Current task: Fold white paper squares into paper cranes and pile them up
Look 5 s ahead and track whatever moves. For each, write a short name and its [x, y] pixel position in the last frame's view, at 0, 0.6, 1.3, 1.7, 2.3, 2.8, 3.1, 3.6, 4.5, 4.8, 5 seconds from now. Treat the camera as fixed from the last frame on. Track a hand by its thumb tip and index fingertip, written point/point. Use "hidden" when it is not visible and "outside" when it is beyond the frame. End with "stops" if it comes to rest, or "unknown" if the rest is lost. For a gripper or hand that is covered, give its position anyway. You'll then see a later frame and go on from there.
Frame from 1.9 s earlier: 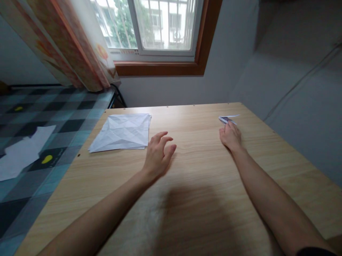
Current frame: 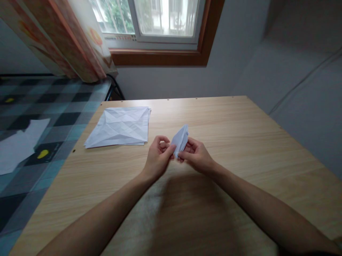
white paper crane: [180, 141] [178, 142] [174, 141] [176, 137] [167, 139] [166, 142] [176, 148] [182, 147] [179, 150] stops
left hand: [177, 146]/[172, 146] [176, 147]/[176, 154] [174, 144]/[172, 152] [177, 148]/[170, 144] [169, 143]/[165, 138] [169, 143]/[158, 136] [178, 152]/[171, 143] [175, 149]/[176, 144] [178, 149]/[176, 153] [179, 150]/[178, 151] [182, 152]/[178, 153]
right hand: [177, 155]/[178, 147] [176, 161]/[181, 149] [178, 150]/[183, 146] [182, 147]/[184, 143] [175, 156]/[180, 148] [180, 147]/[184, 139] [178, 149]/[182, 148] [184, 147]/[186, 148] [179, 151]/[179, 150] [179, 151]/[186, 135] [180, 148]/[183, 140]

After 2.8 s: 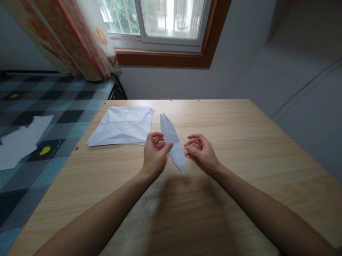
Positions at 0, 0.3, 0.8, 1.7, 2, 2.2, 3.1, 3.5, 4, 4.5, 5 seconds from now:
white paper crane: [173, 143] [183, 148] [188, 148] [185, 151] [184, 149] [186, 151] [188, 155] [187, 158] [184, 155] [182, 159] [181, 154]
left hand: [174, 144]/[163, 136] [182, 152]/[176, 144] [179, 150]/[181, 145] [183, 150]/[180, 154] [184, 151]/[183, 152] [187, 153]/[183, 154] [182, 150]/[182, 144] [183, 151]/[174, 154] [181, 152]/[177, 148] [178, 154]/[180, 150] [177, 151]/[176, 146]
right hand: [185, 148]/[188, 140] [183, 150]/[186, 150] [189, 149]/[191, 149] [183, 152]/[183, 151] [184, 152]/[191, 137] [185, 149]/[188, 141] [188, 145]/[192, 141] [185, 147]/[188, 143] [184, 157]/[188, 140] [183, 156]/[183, 150] [186, 154]/[190, 144]

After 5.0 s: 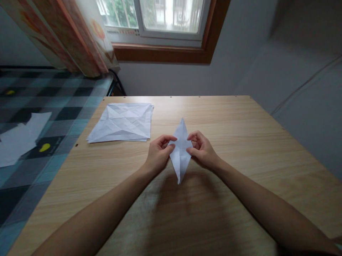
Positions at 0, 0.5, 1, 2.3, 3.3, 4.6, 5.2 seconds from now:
white paper crane: [181, 150] [182, 145] [182, 145] [183, 140] [183, 144] [190, 143] [200, 154]
left hand: [177, 147]/[176, 141] [177, 145]/[175, 141] [176, 146]/[178, 139] [175, 146]/[180, 135] [169, 138]/[172, 140] [168, 144]/[169, 125] [190, 180]/[194, 147]
right hand: [186, 150]/[190, 140] [189, 141]/[193, 138] [187, 146]/[186, 137] [187, 147]/[195, 151] [189, 152]/[198, 153] [202, 139]/[201, 142] [205, 143]/[206, 146]

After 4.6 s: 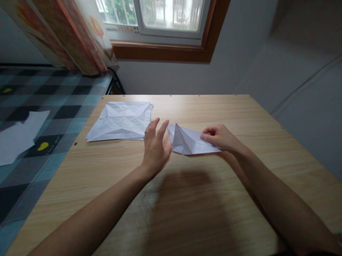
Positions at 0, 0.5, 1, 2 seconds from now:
white paper crane: [190, 142] [199, 152] [200, 156] [186, 128]
left hand: [168, 143]/[169, 124] [190, 178]/[194, 146] [190, 175]/[187, 165] [167, 133]/[163, 129]
right hand: [201, 137]/[201, 140] [205, 141]/[205, 145] [202, 139]/[202, 143] [228, 132]/[210, 140]

